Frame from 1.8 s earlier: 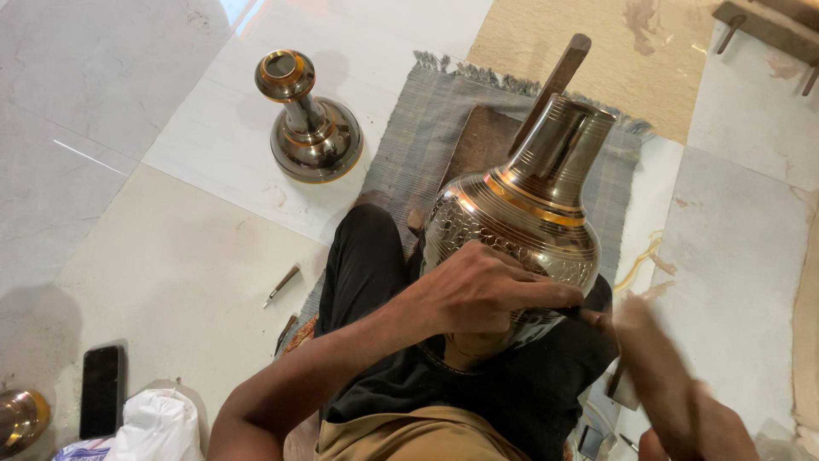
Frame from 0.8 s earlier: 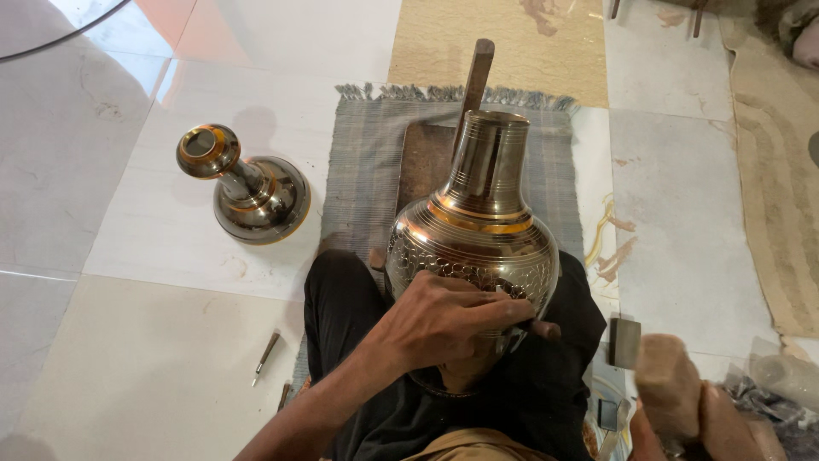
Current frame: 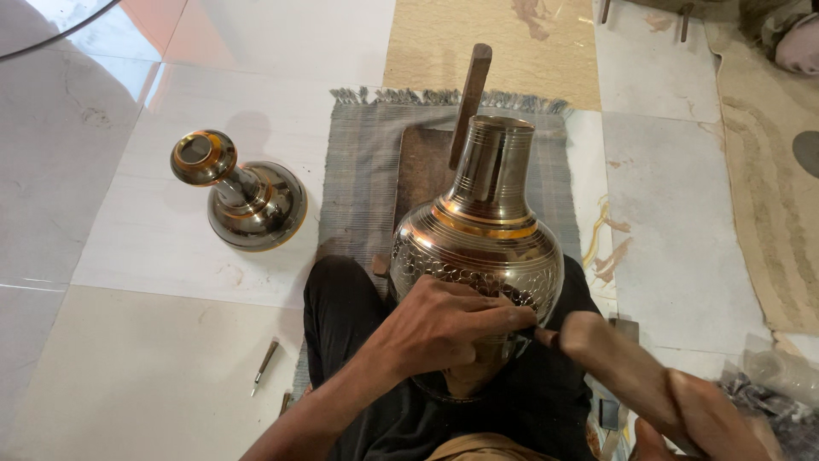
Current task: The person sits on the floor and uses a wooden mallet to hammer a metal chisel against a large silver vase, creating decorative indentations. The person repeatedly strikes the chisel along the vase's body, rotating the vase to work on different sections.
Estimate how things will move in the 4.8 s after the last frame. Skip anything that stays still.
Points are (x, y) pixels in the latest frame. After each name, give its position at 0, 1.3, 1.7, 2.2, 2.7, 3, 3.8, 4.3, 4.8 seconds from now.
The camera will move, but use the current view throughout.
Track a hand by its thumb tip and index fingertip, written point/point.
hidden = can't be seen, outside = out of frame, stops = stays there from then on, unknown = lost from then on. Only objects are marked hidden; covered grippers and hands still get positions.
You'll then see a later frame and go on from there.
flat wooden mallet: (633, 378) (702, 411) (649, 383) (705, 399) (745, 407) (722, 393) (638, 378) (631, 377) (614, 376)
dark metal chisel: (536, 334) (529, 338) (525, 337) (515, 333) (514, 336) (514, 331) (498, 324) (481, 320) (485, 322)
left hand: (479, 324)/(530, 315) (476, 327)/(524, 311) (484, 320)/(524, 311) (476, 318)/(510, 311) (472, 317)/(507, 311) (465, 316)/(506, 308) (464, 319)/(502, 308) (461, 326)/(486, 300) (455, 305)/(487, 297)
right hand: (649, 420)/(674, 376) (661, 419)/(678, 373) (671, 422)/(694, 386) (709, 383)/(709, 382) (717, 371)/(714, 395) (727, 377)/(722, 401) (684, 409)/(685, 372) (660, 407)/(654, 344) (652, 399)/(627, 337)

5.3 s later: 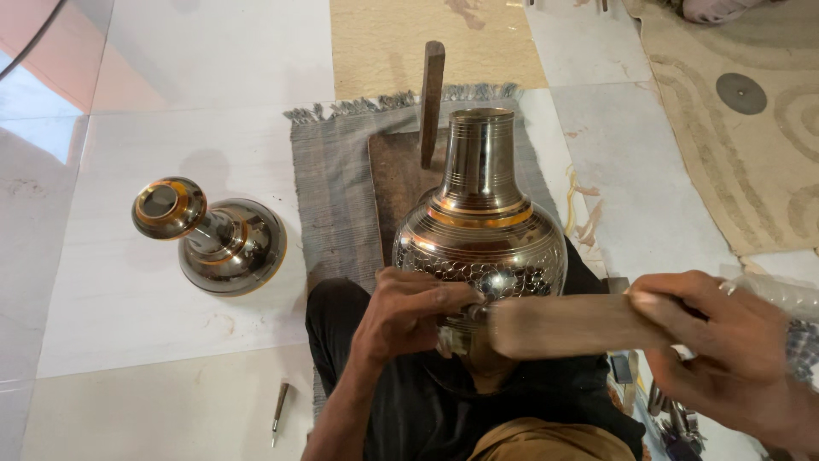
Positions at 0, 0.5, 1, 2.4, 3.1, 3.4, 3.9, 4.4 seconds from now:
large silver engraved vase: (481, 246) (482, 245) (485, 245) (495, 249) (496, 250) (495, 250) (492, 248) (460, 260)
flat wooden mallet: (612, 323) (603, 317) (596, 318) (595, 310) (572, 309) (572, 305) (543, 304) (600, 289)
dark metal chisel: (476, 311) hidden hidden hidden hidden hidden hidden (297, 344)
left hand: (437, 292)/(474, 285) (430, 296)/(467, 286) (428, 294)/(461, 289) (421, 292)/(452, 288) (433, 295)/(447, 289) (430, 296)/(444, 290) (420, 287)/(433, 286) (319, 345)/(296, 337)
right hand: (650, 332)/(620, 288) (653, 330)/(613, 289) (644, 332)/(601, 293) (648, 322)/(593, 281) (635, 323)/(570, 284) (631, 323)/(562, 280) (608, 311)/(538, 277) (577, 333)/(600, 294)

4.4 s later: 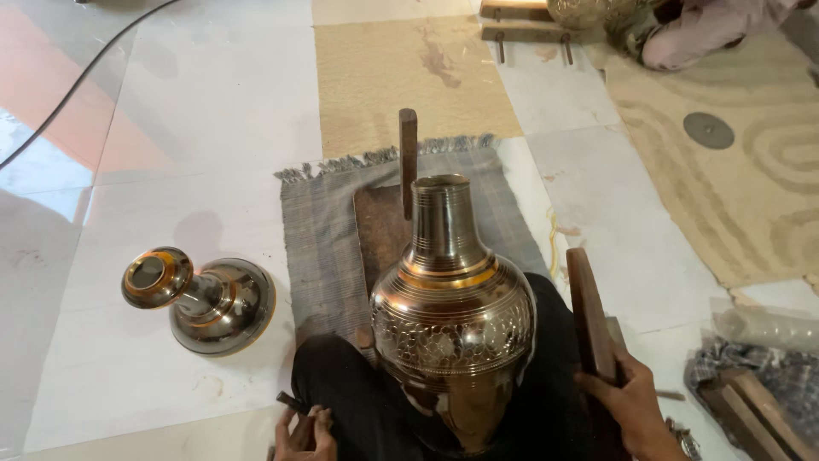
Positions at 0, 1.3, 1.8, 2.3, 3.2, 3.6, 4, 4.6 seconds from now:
large silver engraved vase: (453, 307) (417, 277) (410, 280) stops
flat wooden mallet: (592, 327) (523, 288) (561, 281) (601, 274) (604, 277) (603, 280) (613, 276) (621, 274)
dark metal chisel: (297, 406) (487, 286) (494, 299) hidden hidden hidden hidden hidden
left hand: (318, 406)/(295, 398) (501, 291)/(485, 269) (499, 307)/(486, 281) (494, 320)/(482, 305) (495, 324)/(485, 306) (494, 321)/(484, 310) (490, 321)/(477, 307) (498, 321)/(485, 309)
right hand: (574, 374)/(594, 331) (559, 338)/(548, 277) (598, 313)/(581, 262) (632, 296)/(603, 246) (629, 304)/(596, 256) (634, 301)/(606, 254) (626, 300)/(596, 254) (628, 288)/(619, 247)

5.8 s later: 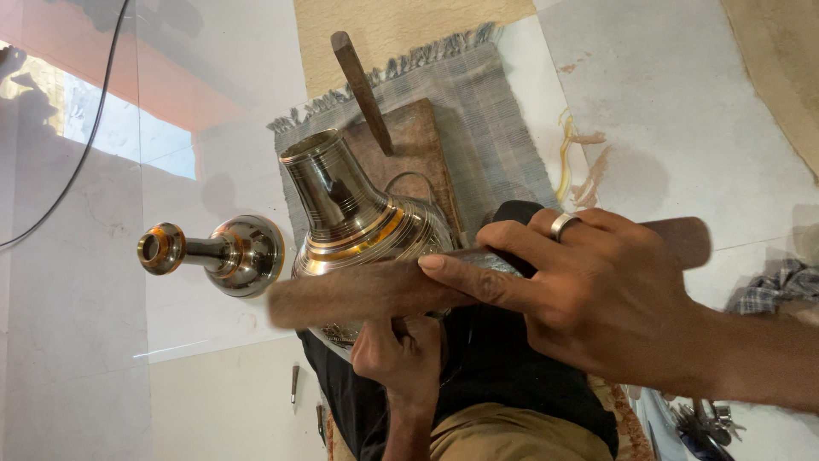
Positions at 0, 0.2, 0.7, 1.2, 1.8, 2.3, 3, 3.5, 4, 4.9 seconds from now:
flat wooden mallet: (467, 275) (473, 273) (434, 281) (466, 274) (452, 280) (458, 274) (446, 279) (419, 280) (428, 278) (469, 279)
left hand: (411, 305)/(390, 290) (406, 308)/(390, 291) (405, 310)/(390, 287) (413, 304)/(391, 289) (413, 299)/(401, 302) (409, 301)/(391, 287) (402, 303)/(389, 287) (398, 308)/(381, 275) (400, 307)/(389, 285) (407, 311)/(401, 306)
right hand: (516, 288)/(433, 257) (522, 285)/(431, 255) (522, 282)/(445, 252) (522, 291)/(436, 253) (516, 293)/(431, 247) (507, 290)/(426, 256) (516, 289)/(428, 253) (510, 279)/(430, 254) (512, 280)/(435, 245) (533, 286)/(459, 253)

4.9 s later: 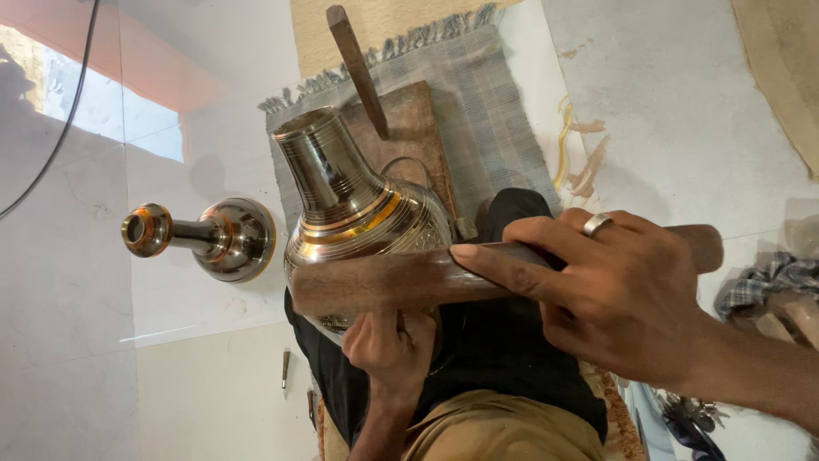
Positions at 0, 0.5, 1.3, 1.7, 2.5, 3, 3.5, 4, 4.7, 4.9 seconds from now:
large silver engraved vase: (362, 230) (360, 229) (352, 241) (350, 235) (342, 243) (353, 243) (346, 244) (350, 243) (352, 264) (346, 262)
flat wooden mallet: (473, 273) (456, 271) (472, 274) (457, 272) (467, 257) (493, 286) (495, 272) (483, 279) (624, 292) (580, 284)
dark metal chisel: hidden hidden hidden hidden hidden hidden (432, 286) (381, 290) (308, 296) (339, 296)
left hand: (406, 304)/(399, 300) (406, 307)/(403, 295) (403, 310)/(400, 281) (405, 313)/(405, 294) (399, 311)/(400, 280) (400, 308)/(400, 284) (404, 300)/(408, 268) (407, 306)/(409, 270) (346, 302)/(318, 280) (371, 296)/(346, 273)
right hand: (537, 281)/(465, 246) (533, 287)/(480, 240) (543, 297)/(479, 242) (540, 301)/(483, 237) (537, 277)/(488, 227) (556, 297)/(499, 254) (527, 319)/(518, 252) (552, 318)/(529, 258) (567, 316)/(562, 290) (551, 342)/(560, 314)

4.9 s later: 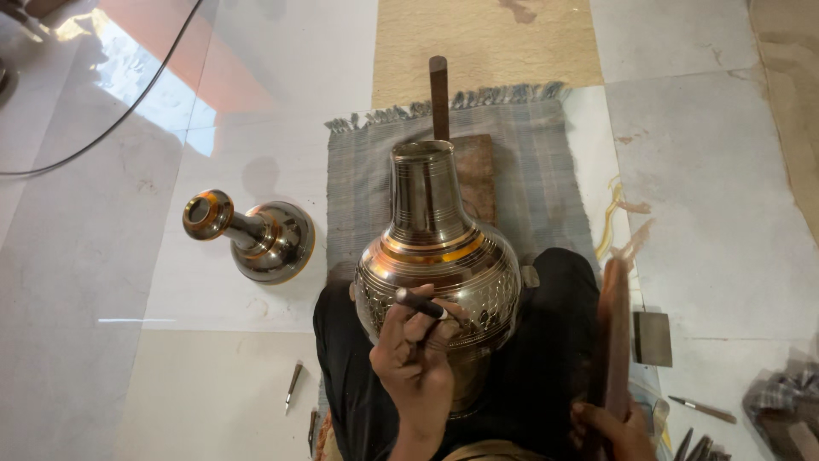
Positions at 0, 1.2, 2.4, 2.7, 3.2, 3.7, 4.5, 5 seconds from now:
large silver engraved vase: (436, 274) (439, 254) (441, 252) (441, 254) (443, 251) (447, 245) (449, 236) (450, 253)
flat wooden mallet: (616, 352) (405, 316) (446, 311) (453, 298) (438, 299) (457, 288) (492, 294) (509, 307)
left hand: (451, 312)/(435, 285) (457, 332)/(441, 313) (450, 335)/(444, 327) (441, 333)/(440, 315) (435, 335)/(441, 303) (435, 338)/(443, 308) (435, 339)/(445, 318) (437, 329)/(457, 301)
right hand: (579, 404)/(588, 378) (566, 343)/(548, 291) (577, 344)/(569, 302) (583, 333)/(577, 298) (584, 335)/(573, 294) (594, 337)/(581, 293) (600, 349)/(593, 311) (596, 358)/(601, 332)

